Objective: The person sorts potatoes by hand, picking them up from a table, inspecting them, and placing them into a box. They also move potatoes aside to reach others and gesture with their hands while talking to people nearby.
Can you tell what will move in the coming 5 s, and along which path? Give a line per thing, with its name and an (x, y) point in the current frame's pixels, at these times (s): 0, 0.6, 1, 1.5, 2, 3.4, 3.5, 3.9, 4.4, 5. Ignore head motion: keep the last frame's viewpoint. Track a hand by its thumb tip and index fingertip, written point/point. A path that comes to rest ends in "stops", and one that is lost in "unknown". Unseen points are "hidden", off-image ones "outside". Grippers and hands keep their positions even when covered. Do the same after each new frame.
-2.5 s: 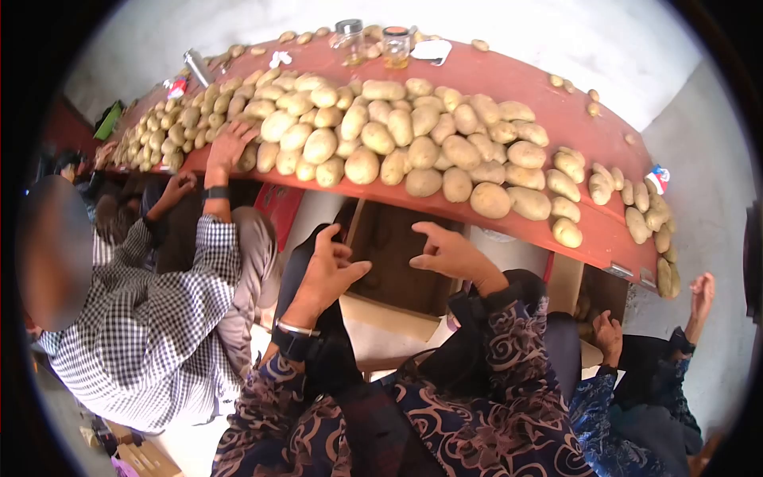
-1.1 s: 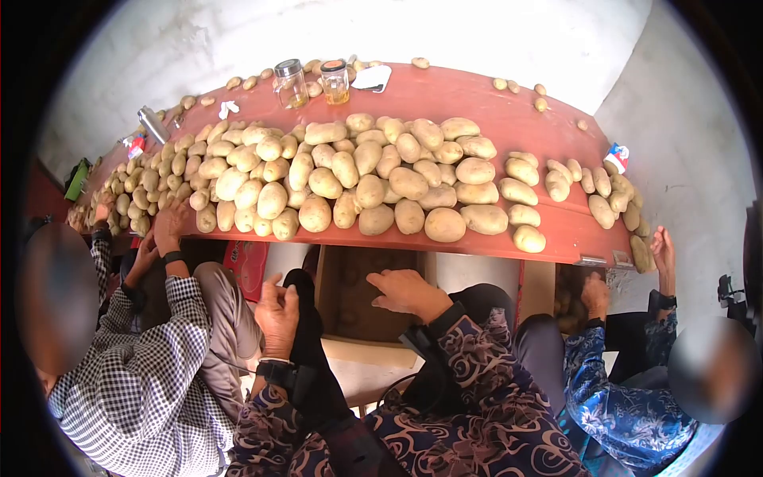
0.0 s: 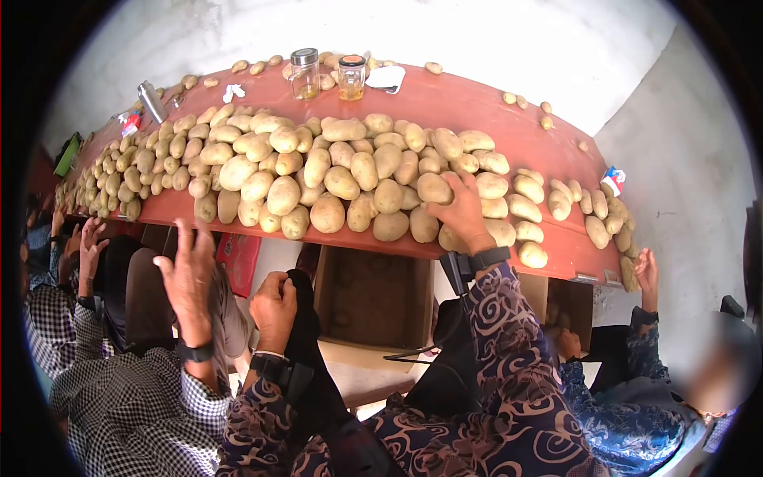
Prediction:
large oval potato: (434, 188) (408, 274) (390, 300) (385, 338) hidden hidden hidden hidden hidden hidden
round yellow potato: (387, 196) (387, 196) (387, 196) (387, 196) (387, 196) (383, 314) (381, 314) hidden hidden hidden
right hand: (426, 207)/(441, 176) (408, 299)/(406, 260) (393, 319)/(389, 292) (386, 331)/(386, 312) (396, 214)/(410, 197) (392, 329)/(392, 307) (393, 330)/(393, 309) (383, 322)/(384, 309) (379, 296)/(379, 284) (448, 142)/(460, 126)

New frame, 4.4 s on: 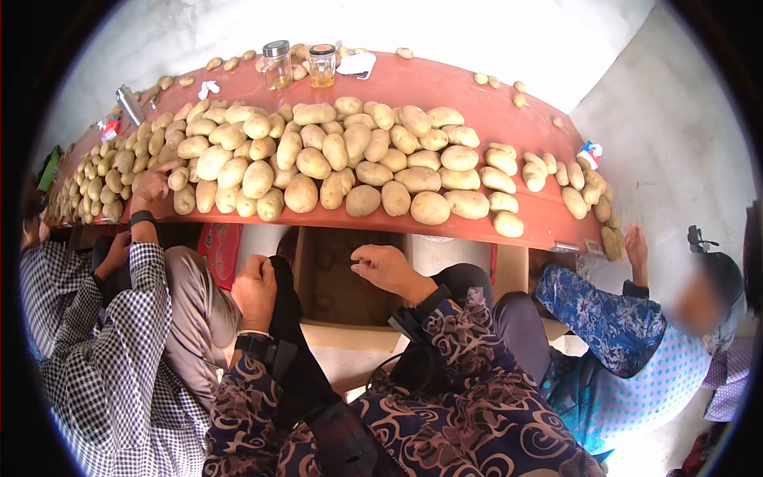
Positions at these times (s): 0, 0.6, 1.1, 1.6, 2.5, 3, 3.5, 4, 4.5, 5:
oval tan potato: (415, 119) (424, 119) (405, 136) (374, 276) hidden hidden hidden hidden hidden hidden
oval yellow potato: hidden hidden hidden (402, 115) (389, 110) (372, 177) (379, 179) (388, 180) (353, 292) hidden
right hand: (355, 271)/(355, 260) (416, 117)/(427, 101) (405, 152)/(403, 126) (390, 219)/(384, 199) (382, 114)/(389, 109) (379, 197)/(375, 171) (361, 188)/(369, 163) (382, 193)/(392, 168) (363, 231)/(367, 219) (380, 190)/(383, 162)

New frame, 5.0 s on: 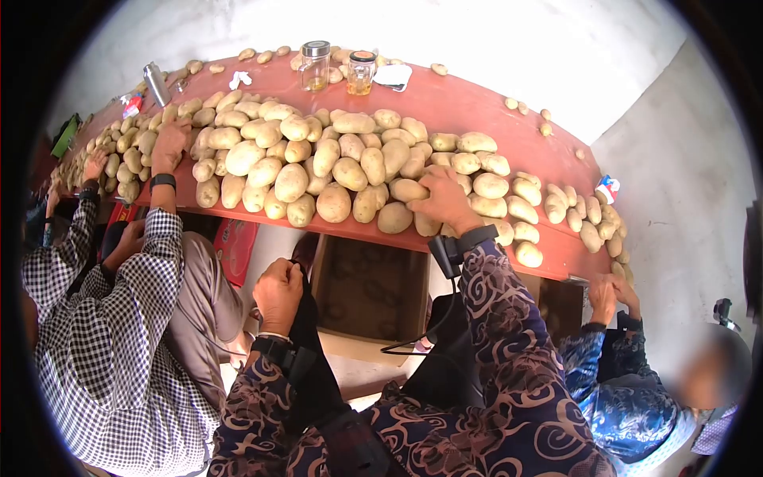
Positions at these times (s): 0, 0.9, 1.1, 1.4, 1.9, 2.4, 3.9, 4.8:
oblong tan potato: (408, 190) (386, 286) (386, 293) (384, 316) hidden hidden hidden hidden
smooth oval potato: (395, 157) (395, 157) (395, 157) (395, 157) (395, 157) (395, 150) (352, 300) hidden
oval tan potato: (412, 162) (412, 162) (412, 162) (412, 162) (412, 162) hidden (385, 304) (381, 315)
left hand: (296, 266)/(290, 271) (295, 263)/(287, 270) (296, 265)/(288, 272) (296, 268)/(289, 275) (297, 265)/(290, 272) (294, 264)/(290, 271) (363, 313)/(352, 305) (333, 304)/(333, 303)
right hand: (412, 209)/(418, 181) (392, 300)/(392, 279) (390, 304)/(392, 285) (386, 306)/(390, 296) (400, 211)/(402, 207) (386, 149)/(406, 152) (381, 284)/(377, 286) (373, 312)/(378, 294)

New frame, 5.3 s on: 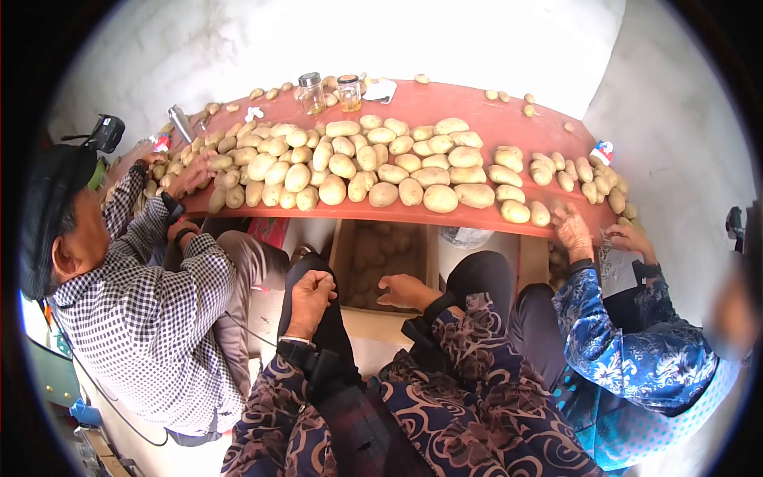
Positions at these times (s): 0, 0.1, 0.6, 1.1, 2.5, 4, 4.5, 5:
left hand: (329, 277)/(332, 279) (318, 263)/(322, 266) (313, 257)/(314, 262) (300, 259)/(265, 204) (316, 295)/(310, 262) (402, 225)/(410, 230) (377, 187)/(394, 198) (381, 187)/(396, 197)
right hand: (380, 303)/(383, 287) (380, 309)/(381, 292) (375, 311)/(372, 294) (434, 257)/(441, 200) (415, 259)/(405, 234) (374, 257)/(371, 255) (376, 203)/(376, 205) (366, 122)/(373, 108)

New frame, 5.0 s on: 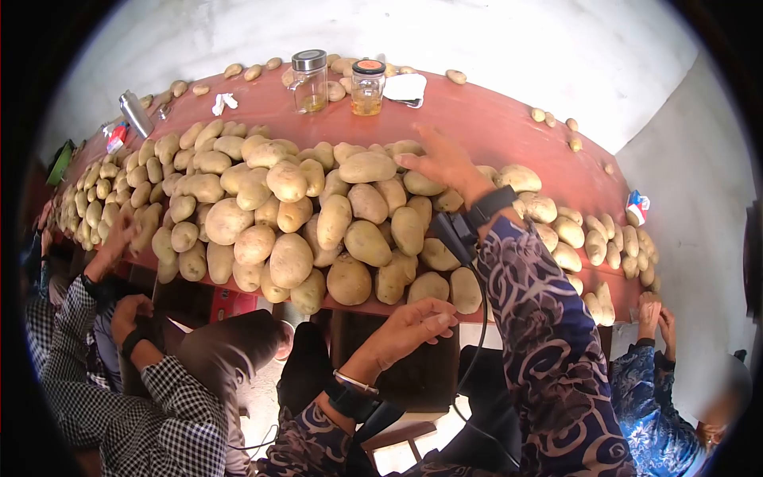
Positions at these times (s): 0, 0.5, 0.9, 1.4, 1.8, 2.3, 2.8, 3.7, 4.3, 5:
plump brownish potato: (423, 181) (444, 176) (459, 240) (428, 313) (415, 317) (394, 341) (386, 352) hidden hidden hidden
long yellow potato: hidden hidden hidden (459, 283) (444, 285) (438, 321) (425, 363) hidden hidden hidden
small brownish potato: hidden hidden hidden (441, 232) (435, 223) (467, 343) hidden hidden hidden hidden
left hand: (446, 316)/(456, 314) (441, 303)/(452, 297) (405, 266)/(429, 262) (403, 275)/(445, 276) (410, 299)/(433, 281) (395, 338)/(425, 317) (403, 359)/(413, 350) (423, 368)/(431, 305) (478, 434)/(491, 364) (559, 452)/(574, 375)
right hand: (405, 156)/(415, 129) (451, 187)/(444, 178) (460, 271)/(463, 222) (459, 314)/(446, 263) (430, 241)/(426, 208) (456, 345)/(445, 317) (435, 360)/(427, 337) (447, 372)/(458, 310) (521, 448)/(547, 365) (574, 457)/(604, 383)

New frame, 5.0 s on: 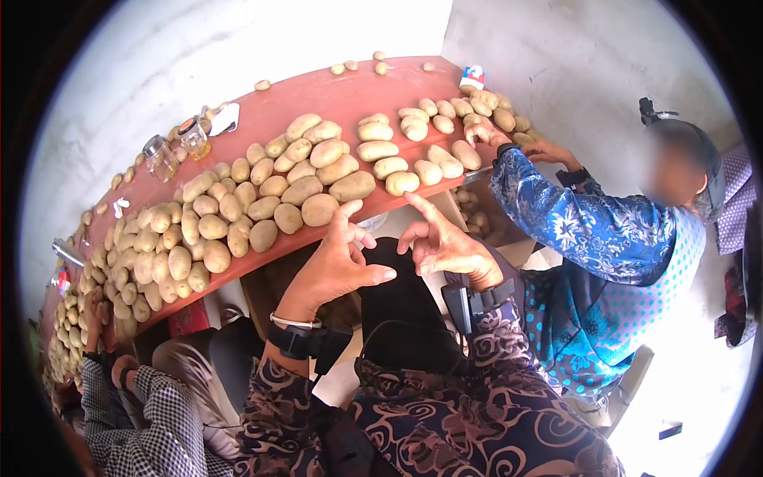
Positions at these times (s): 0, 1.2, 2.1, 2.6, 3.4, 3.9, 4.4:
lumpy yellow potato: (237, 202) (237, 202) (237, 202) (237, 202) (236, 202) (268, 187) hidden
left hand: (389, 274)/(356, 206) (335, 237)/(303, 200) (278, 280)/(279, 274) (275, 265)/(281, 268) (269, 257)/(274, 252) stops
right hand: (418, 273)/(409, 197) (469, 198)/(434, 159) (345, 268)/(339, 254) (294, 258)/(288, 238) (225, 209)/(225, 189) (256, 175)/(255, 164) (193, 199)/(185, 184)

